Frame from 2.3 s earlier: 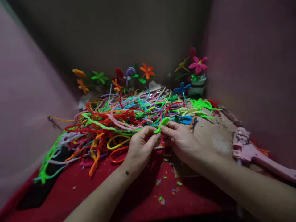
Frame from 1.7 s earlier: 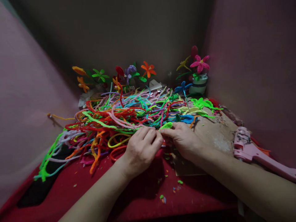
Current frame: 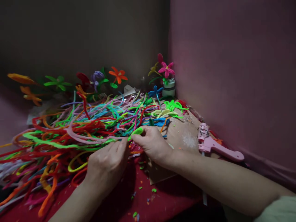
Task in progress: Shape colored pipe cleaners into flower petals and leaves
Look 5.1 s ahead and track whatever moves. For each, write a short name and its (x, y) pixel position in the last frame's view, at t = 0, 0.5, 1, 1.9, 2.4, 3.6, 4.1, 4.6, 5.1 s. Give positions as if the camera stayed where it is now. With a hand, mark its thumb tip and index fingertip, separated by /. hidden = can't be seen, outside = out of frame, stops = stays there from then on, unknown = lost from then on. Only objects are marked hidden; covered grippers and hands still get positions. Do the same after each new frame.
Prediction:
small green pipe cleaner leaf: (137, 132) (137, 130) (135, 127) (144, 110) (131, 109) (130, 120) (130, 120) (133, 119) (135, 116)
green pipe cleaner leaf sprig: (173, 105) (173, 105) (173, 105) (173, 105) (173, 105) (167, 101) (165, 100) (173, 105) (178, 106)
left hand: (127, 148)/(128, 145) (130, 148)/(132, 143) (133, 145)/(134, 142) (142, 105)/(141, 109) (171, 109)/(170, 106) (163, 101)/(161, 106) (162, 102)/(160, 105) (173, 103)/(174, 100) (177, 103)/(177, 106)
right hand: (134, 137)/(135, 141) (130, 138)/(131, 142) (131, 135)/(135, 141) (138, 120)/(137, 125) (134, 125)/(123, 129) (140, 130)/(134, 135) (140, 130)/(133, 135) (141, 128)/(135, 135) (143, 126)/(139, 133)

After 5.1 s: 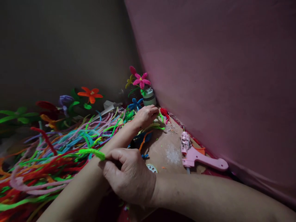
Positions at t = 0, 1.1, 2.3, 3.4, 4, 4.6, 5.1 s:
small green pipe cleaner leaf: (93, 152) (119, 124) (105, 132) hidden hidden hidden hidden
green pipe cleaner leaf sprig: (160, 115) (150, 115) stops
left hand: (157, 114)/(158, 117) (123, 128)/(119, 135) (96, 137)/(98, 143) (55, 196)/(61, 180) (64, 189)/(63, 189) (69, 197)/(73, 189) (60, 199)/(62, 181)
right hand: (105, 164)/(100, 175) (115, 145)/(116, 151) (118, 128)/(112, 130) (102, 147)/(101, 150) (104, 155)/(107, 159) (88, 152)/(85, 154) (88, 160)/(90, 161)

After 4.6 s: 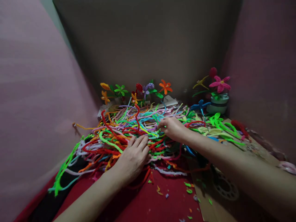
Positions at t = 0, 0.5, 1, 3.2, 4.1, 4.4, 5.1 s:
long neon green pipe cleaner: hidden hidden hidden hidden (102, 100) (136, 83) (218, 81)
left hand: (149, 154)/(148, 150) (147, 151)/(149, 140) (149, 150)/(152, 139) (134, 143)/(132, 141) (132, 142)/(131, 140) (132, 139)/(131, 137) (133, 135)/(134, 132)
right hand: (162, 129)/(158, 129) (159, 134)/(157, 136) (177, 121)/(176, 124) (120, 120)/(119, 120) (109, 92)/(110, 95) (129, 74)/(129, 74) (218, 82)/(221, 82)

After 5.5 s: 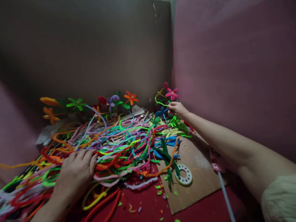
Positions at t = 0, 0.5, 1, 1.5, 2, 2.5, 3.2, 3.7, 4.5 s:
long neon green pipe cleaner: (166, 105) (164, 108) (165, 105) (159, 112) (155, 148) (154, 152) (141, 150) (133, 154) (142, 205)
left hand: (91, 161)/(96, 154) (93, 162)/(97, 157) (90, 161)/(96, 155) (87, 137)/(89, 133) (111, 155)/(122, 141) (142, 172)/(153, 152) (93, 153)/(98, 152) (83, 155)/(89, 150) (129, 149)/(133, 144)
right hand: (167, 107)/(169, 108) (165, 110)/(166, 112) (165, 107)/(166, 108) (154, 96)/(155, 94) (149, 124)/(151, 123) (155, 128)/(160, 129) (164, 121)/(162, 123) (166, 121)/(174, 133) (165, 122)/(149, 148)

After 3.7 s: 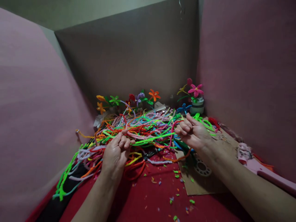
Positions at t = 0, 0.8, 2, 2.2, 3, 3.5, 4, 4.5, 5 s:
long neon green pipe cleaner: (155, 138) (163, 169) (154, 145) (154, 145) (152, 141) (157, 123) (149, 130) (150, 130) (147, 129)
left hand: (122, 133)/(126, 130) (154, 130)/(156, 129) (132, 118)/(136, 123) (132, 117)/(137, 122) (134, 117)/(134, 120) (128, 115)/(136, 115) (157, 135)/(157, 141) (159, 135)/(158, 141) (157, 134)/(153, 144)
right hand: (186, 114)/(193, 126) (184, 114)/(169, 132) (157, 151)/(157, 163) (159, 143)/(156, 150) (158, 149)/(158, 159) (163, 136)/(164, 145) (162, 142)/(158, 148) (160, 143)/(158, 144) (159, 142)/(158, 148)

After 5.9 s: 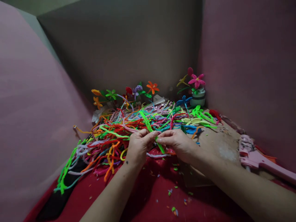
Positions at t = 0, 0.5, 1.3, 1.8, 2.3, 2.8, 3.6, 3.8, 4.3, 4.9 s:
long neon green pipe cleaner: (151, 131) (151, 130) (153, 129) (159, 135) (155, 138) (150, 144) (155, 140) (153, 138) (157, 139) (155, 145)
left hand: (158, 132)/(154, 138) (158, 132)/(154, 138) (155, 136)/(158, 135) (156, 142)/(155, 145) (153, 147)/(153, 152) (150, 139)/(150, 139) (155, 140)/(154, 144) (153, 138)/(152, 143) (153, 141)/(153, 148) (154, 143)/(153, 150)
right hand: (157, 140)/(160, 144) (157, 141)/(160, 144) (158, 137)/(162, 143) (159, 145)/(161, 147) (158, 149)/(159, 153) (159, 141)/(157, 148) (158, 142)/(158, 148) (155, 142)/(159, 149) (157, 143)/(160, 153) (157, 147)/(162, 153)

